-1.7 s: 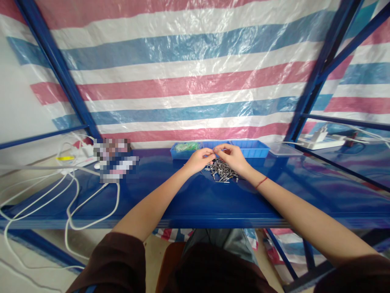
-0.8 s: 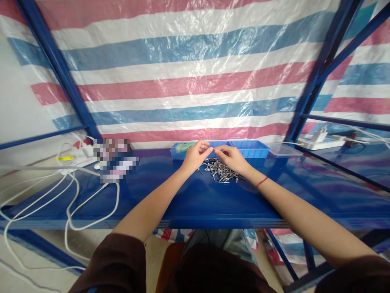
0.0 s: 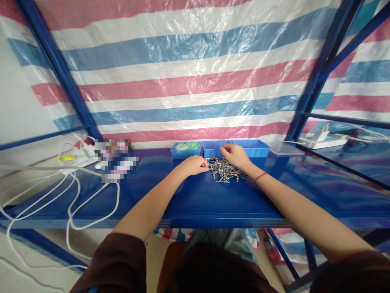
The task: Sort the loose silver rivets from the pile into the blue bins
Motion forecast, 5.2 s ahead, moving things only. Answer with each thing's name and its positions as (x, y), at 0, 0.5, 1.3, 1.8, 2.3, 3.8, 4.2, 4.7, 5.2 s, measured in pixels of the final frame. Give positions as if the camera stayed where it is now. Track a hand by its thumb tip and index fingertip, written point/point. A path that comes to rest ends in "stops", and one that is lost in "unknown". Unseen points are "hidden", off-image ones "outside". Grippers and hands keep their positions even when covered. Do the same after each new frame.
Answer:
silver rivet: hidden hidden (212, 161) (213, 153) (214, 149) hidden hidden hidden hidden
silver rivet: hidden hidden hidden hidden hidden (210, 158) (213, 155) (213, 149) (222, 141)
left hand: (207, 170)/(207, 171) (206, 169)/(209, 167) (209, 162)/(211, 162) (213, 154)/(211, 154) (211, 152)/(212, 152) (207, 160)/(209, 161) (213, 157)/(212, 151) (209, 151)/(210, 151) (207, 157)/(210, 157)
right hand: (221, 149)/(220, 152) (217, 157)/(215, 159) (214, 163)/(213, 164) (212, 155)/(212, 159) (215, 151)/(214, 149) (212, 161)/(212, 164) (212, 157)/(211, 159) (213, 153)/(212, 150) (223, 143)/(222, 142)

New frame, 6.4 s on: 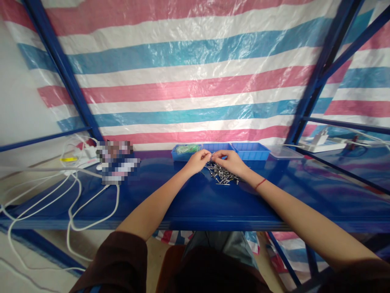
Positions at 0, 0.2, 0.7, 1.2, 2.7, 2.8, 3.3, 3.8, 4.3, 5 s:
silver rivet: hidden hidden hidden hidden hidden hidden hidden hidden (206, 159) (212, 151)
left hand: (210, 156)/(211, 157) (212, 155)/(213, 156) (217, 157)/(215, 158) (213, 152)/(212, 156) (135, 150)/(122, 147) (135, 149)/(123, 147) (173, 130)/(171, 127) (203, 163)/(205, 164) (206, 161)/(207, 157) (209, 150)/(210, 149)
right hand: (214, 158)/(213, 160) (214, 153)/(214, 155) (215, 154)/(212, 154) (216, 154)/(214, 159) (220, 148)/(216, 147) (219, 149)/(216, 148) (216, 154)/(213, 154) (210, 163)/(212, 166) (208, 159)/(207, 163) (214, 150)/(214, 152)

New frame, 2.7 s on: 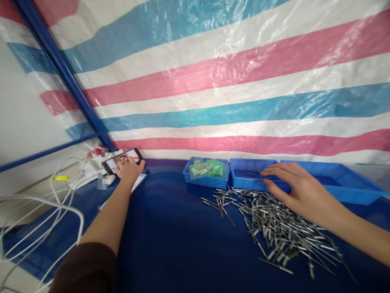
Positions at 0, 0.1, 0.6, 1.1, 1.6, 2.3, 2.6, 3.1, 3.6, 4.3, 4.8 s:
silver rivet: hidden hidden hidden hidden (240, 202) (257, 203) (251, 204) hidden hidden hidden hidden
left hand: (143, 161)/(129, 157) (142, 160)/(130, 157) (185, 146)/(181, 139) (233, 206)/(236, 205) (239, 208)/(241, 197) (251, 200)/(252, 193) (245, 203)/(247, 201) (239, 211)/(245, 208) (233, 207)/(242, 203) (250, 216)/(246, 203) (246, 208)/(245, 203)
right hand: (267, 182)/(259, 176) (265, 184)/(258, 178) (260, 196)/(253, 192) (247, 208)/(248, 210) (245, 206)/(242, 209) (265, 208)/(260, 200) (261, 215)/(258, 210) (272, 171)/(272, 166) (245, 207)/(249, 208) (253, 200)/(248, 195) (249, 204)/(250, 209)

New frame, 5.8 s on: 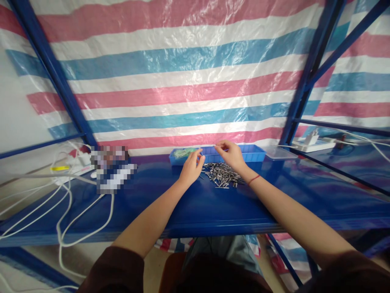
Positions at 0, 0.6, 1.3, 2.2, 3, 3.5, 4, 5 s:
left hand: (204, 158)/(204, 152) (208, 171)/(209, 172) (207, 171)/(208, 172) (206, 171)/(206, 174) (206, 165)/(209, 162) (206, 160)/(207, 158) (205, 160)/(207, 162) (207, 169)/(211, 170)
right hand: (216, 148)/(215, 149) (218, 156)/(215, 159) (216, 171)/(212, 173) (214, 172)/(212, 174) (211, 163)/(210, 165) (207, 161)/(208, 158) (208, 158)/(208, 157) (217, 173)/(213, 175)

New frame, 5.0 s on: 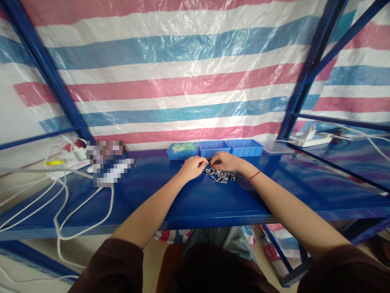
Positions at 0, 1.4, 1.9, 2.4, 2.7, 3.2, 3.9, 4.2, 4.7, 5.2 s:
silver rivet: hidden hidden hidden hidden hidden (211, 158) (205, 154) (206, 152) (222, 142) hidden
left hand: (205, 163)/(208, 164) (205, 158)/(207, 159) (207, 163)/(208, 157) (206, 164)/(209, 161) (206, 165)/(209, 162) (210, 164)/(210, 165) (208, 158)/(208, 158) (205, 155)/(204, 155) (207, 157)/(208, 159) (206, 164)/(209, 164)
right hand: (215, 167)/(210, 169) (208, 157)/(209, 157) (220, 142)/(221, 142) (221, 164)/(217, 165) (218, 161)/(216, 164) (215, 160)/(210, 158) (207, 154)/(207, 155) (210, 152)/(209, 153) (221, 142)/(221, 146) (216, 167)/(212, 168)

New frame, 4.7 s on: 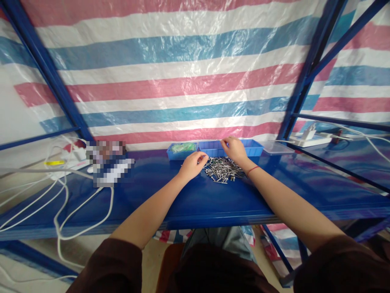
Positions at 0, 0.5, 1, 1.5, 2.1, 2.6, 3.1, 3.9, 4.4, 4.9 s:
silver rivet: hidden hidden hidden (207, 157) (206, 153) (213, 145) hidden hidden hidden hidden
left hand: (207, 157)/(208, 158) (206, 164)/(210, 164) (207, 165)/(210, 165) (210, 160)/(209, 163) (206, 156)/(206, 157) (208, 157)/(206, 164) (210, 165)/(212, 167) (208, 167)/(211, 167) (210, 165)/(210, 160) (207, 156)/(207, 156)
right hand: (221, 142)/(221, 146) (216, 167)/(212, 168) (214, 167)/(211, 167) (206, 156)/(208, 158) (210, 154)/(205, 155) (216, 147)/(215, 151) (219, 155)/(217, 158) (221, 164)/(213, 167) (214, 159)/(210, 161) (210, 158)/(209, 163)

